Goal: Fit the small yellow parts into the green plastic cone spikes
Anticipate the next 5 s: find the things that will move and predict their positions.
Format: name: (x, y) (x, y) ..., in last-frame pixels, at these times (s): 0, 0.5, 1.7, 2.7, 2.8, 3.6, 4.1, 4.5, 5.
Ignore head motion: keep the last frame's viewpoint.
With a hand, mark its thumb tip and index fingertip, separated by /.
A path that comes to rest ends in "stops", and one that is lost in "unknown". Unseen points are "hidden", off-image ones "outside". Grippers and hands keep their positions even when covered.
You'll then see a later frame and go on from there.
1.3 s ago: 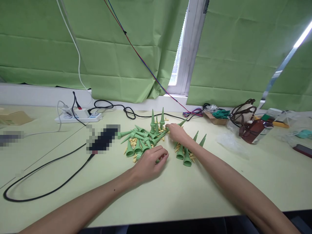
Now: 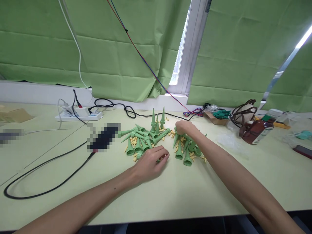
right hand: (178, 134)/(177, 129) (179, 135)/(177, 129) (173, 127)/(171, 127) (174, 126)/(172, 127) (174, 126)/(172, 127) (173, 134)/(170, 133) (174, 135)/(171, 133) (175, 134)/(171, 134) (180, 135)/(175, 133)

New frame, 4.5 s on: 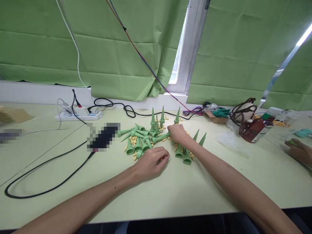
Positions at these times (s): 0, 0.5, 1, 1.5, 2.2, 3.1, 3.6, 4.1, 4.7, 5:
green plastic cone spike: (165, 133) (168, 133) (157, 137) (153, 137) (152, 137) (152, 137) (150, 136) (152, 137) stops
small yellow part: hidden hidden hidden hidden hidden (165, 147) (166, 140) (162, 143) stops
left hand: (168, 157)/(169, 161) (168, 155)/(169, 159) (161, 138)/(160, 138) (160, 137)/(157, 140) (158, 136)/(156, 143) (159, 136)/(156, 145) (156, 135)/(156, 142) (159, 137)/(158, 145) (159, 138)/(159, 142) (159, 138)/(158, 142)
right hand: (174, 133)/(171, 133) (180, 134)/(175, 132) (165, 143)/(163, 140) (172, 139)/(169, 139) (171, 142)/(163, 143) (169, 148)/(168, 154) (168, 142)/(167, 142) (166, 144)/(165, 146) stops

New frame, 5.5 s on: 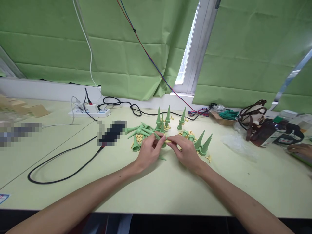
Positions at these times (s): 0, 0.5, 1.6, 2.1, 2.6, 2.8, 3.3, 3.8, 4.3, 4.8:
green plastic cone spike: (159, 138) (162, 141) (168, 138) (165, 137) (166, 138) (167, 138) (167, 140) (168, 139) (168, 138) (164, 140)
small yellow part: (167, 141) (169, 142) (174, 138) (172, 137) (170, 138) (171, 138) (173, 138) (174, 136) (174, 136) (172, 138)
left hand: (165, 138)/(164, 142) (166, 141)/(167, 144) (165, 142)/(166, 133) (159, 132)/(163, 149) (164, 137)/(161, 148) (166, 139)/(163, 147) (169, 145)/(171, 142) (165, 142)/(168, 135) (161, 133)/(165, 149) (163, 133)/(167, 149)
right hand: (170, 144)/(166, 142) (170, 143)/(167, 145) (176, 134)/(176, 144) (174, 138)/(171, 141) (174, 139)/(171, 143) (174, 138)/(172, 143) (174, 137)/(178, 147) (176, 136)/(177, 145) (177, 136)/(174, 139) (174, 140)/(170, 139)

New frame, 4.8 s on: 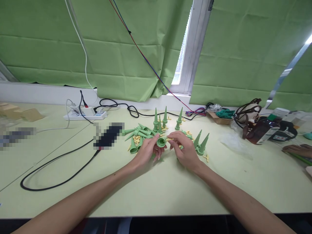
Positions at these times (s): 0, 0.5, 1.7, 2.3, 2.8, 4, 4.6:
left hand: (160, 134)/(165, 150) (163, 138)/(162, 146) (164, 142)/(163, 138) (166, 141)/(159, 148) (166, 144)/(168, 140) (167, 144)/(164, 143) (165, 142)/(163, 139)
right hand: (171, 141)/(167, 140) (172, 139)/(169, 142) (172, 136)/(174, 144) (172, 139)/(170, 143) (172, 138)/(175, 147) (170, 140)/(172, 146) (173, 137)/(174, 144)

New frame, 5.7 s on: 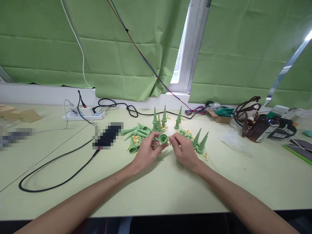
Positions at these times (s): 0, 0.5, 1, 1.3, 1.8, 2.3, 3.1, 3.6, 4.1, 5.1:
green plastic cone spike: (163, 139) (162, 142) (164, 139) (165, 141) (165, 140) (165, 145) stops
left hand: (167, 143)/(163, 140) (162, 135)/(162, 150) (168, 145)/(165, 146) (166, 145)/(167, 144) (164, 140)/(161, 143) (165, 140)/(160, 149) (167, 143)/(159, 147) stops

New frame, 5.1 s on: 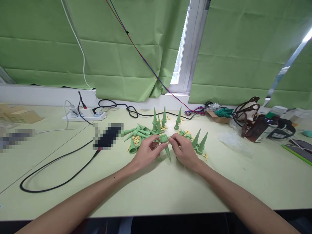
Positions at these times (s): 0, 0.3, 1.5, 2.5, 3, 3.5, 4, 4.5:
green plastic cone spike: (166, 145) (166, 144) (166, 144) (164, 141) (164, 141) (162, 139) (162, 140) (163, 144)
left hand: (167, 144)/(159, 147) (167, 145)/(161, 146) (161, 146)/(167, 142) (166, 142)/(163, 150) (168, 145)/(166, 143) (166, 143)/(164, 141) (167, 144)/(165, 142) (164, 147)/(169, 142)

